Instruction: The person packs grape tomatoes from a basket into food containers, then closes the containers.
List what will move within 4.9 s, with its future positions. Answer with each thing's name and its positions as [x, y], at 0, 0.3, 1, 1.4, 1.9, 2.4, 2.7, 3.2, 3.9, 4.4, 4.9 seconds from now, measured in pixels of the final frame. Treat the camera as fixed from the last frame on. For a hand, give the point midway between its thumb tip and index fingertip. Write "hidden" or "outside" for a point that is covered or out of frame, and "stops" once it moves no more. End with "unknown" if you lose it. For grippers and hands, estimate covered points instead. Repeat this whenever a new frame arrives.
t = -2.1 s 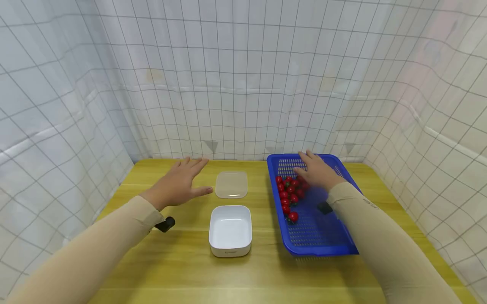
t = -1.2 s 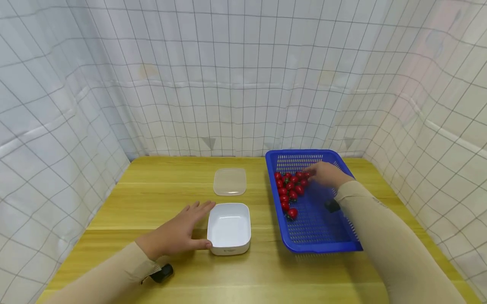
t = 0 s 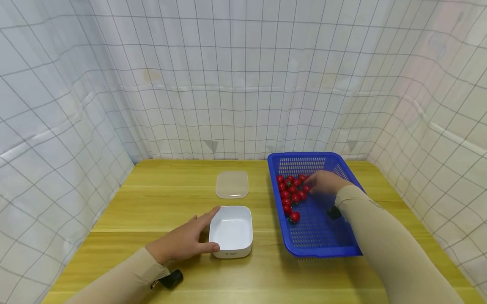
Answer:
red grape tomato: [307, 189] [307, 190] [307, 187] [309, 181] [300, 169] [272, 174] [255, 185] [233, 202] [226, 212] stops
right hand: [300, 189] [299, 190] [300, 188] [301, 182] [292, 171] [264, 175] [247, 186] [225, 205] [219, 214] stops

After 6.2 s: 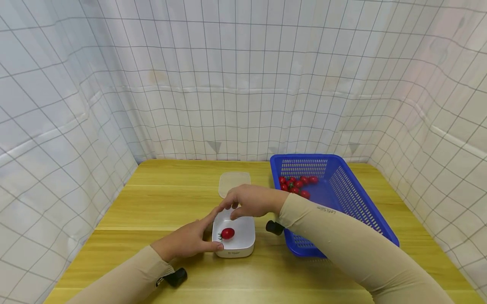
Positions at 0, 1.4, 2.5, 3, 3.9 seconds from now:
red grape tomato: [314, 180] [314, 180] [314, 182] [314, 183] [311, 167]
right hand: [218, 215] [305, 180] [306, 184] [305, 184] [302, 169]

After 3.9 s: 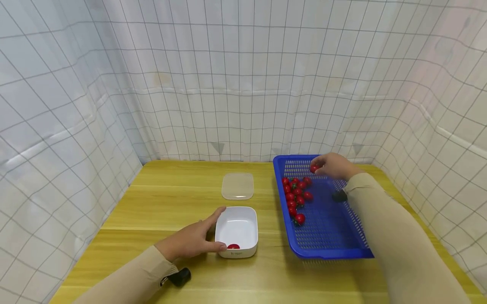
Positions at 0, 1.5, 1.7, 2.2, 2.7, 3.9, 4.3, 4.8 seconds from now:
red grape tomato: [314, 168] [236, 201] [233, 205] [230, 209] [230, 211] [229, 216] [226, 238] [226, 238]
right hand: [305, 170] [227, 206] [225, 209] [224, 214] [223, 215] [222, 219] [225, 204] [285, 169]

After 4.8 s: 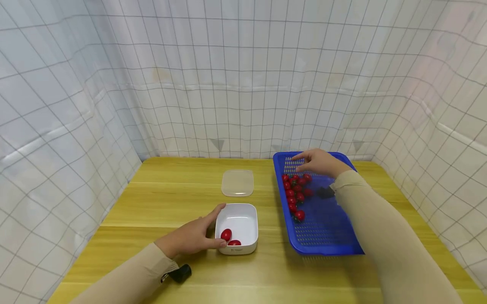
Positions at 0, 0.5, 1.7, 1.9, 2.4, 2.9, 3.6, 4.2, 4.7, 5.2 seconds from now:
red grape tomato: [307, 178] [307, 178] [307, 177] [307, 177] [308, 176] [311, 173] [292, 156] [253, 183] [236, 206] [234, 211]
right hand: [285, 166] [300, 178] [298, 179] [298, 179] [298, 179] [302, 176] [284, 158] [245, 186] [229, 208] [226, 213]

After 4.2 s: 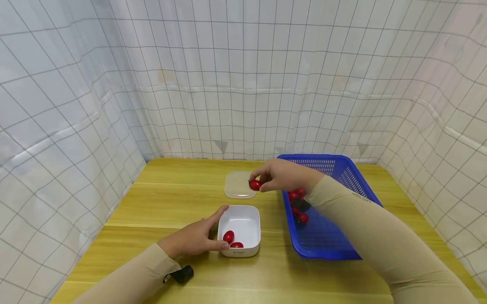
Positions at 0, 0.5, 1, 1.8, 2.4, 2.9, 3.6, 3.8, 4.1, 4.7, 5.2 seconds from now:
red grape tomato: [255, 185] [238, 207] [236, 212] [235, 215] [239, 222] stops
right hand: [247, 187] [231, 210] [228, 214] [227, 216] [227, 215] [258, 174] [303, 186] [304, 192] [303, 197] stops

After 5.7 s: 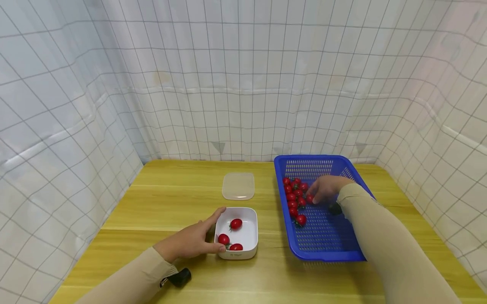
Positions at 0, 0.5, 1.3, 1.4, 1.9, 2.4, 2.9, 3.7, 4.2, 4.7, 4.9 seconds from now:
red grape tomato: [310, 199] [310, 198] [310, 198] [310, 198] [316, 187] [302, 177] [267, 185] [236, 210] [233, 217] [231, 219] [231, 222]
right hand: [302, 201] [303, 201] [303, 200] [303, 199] [308, 190] [293, 178] [259, 188] [228, 212] [224, 218] stops

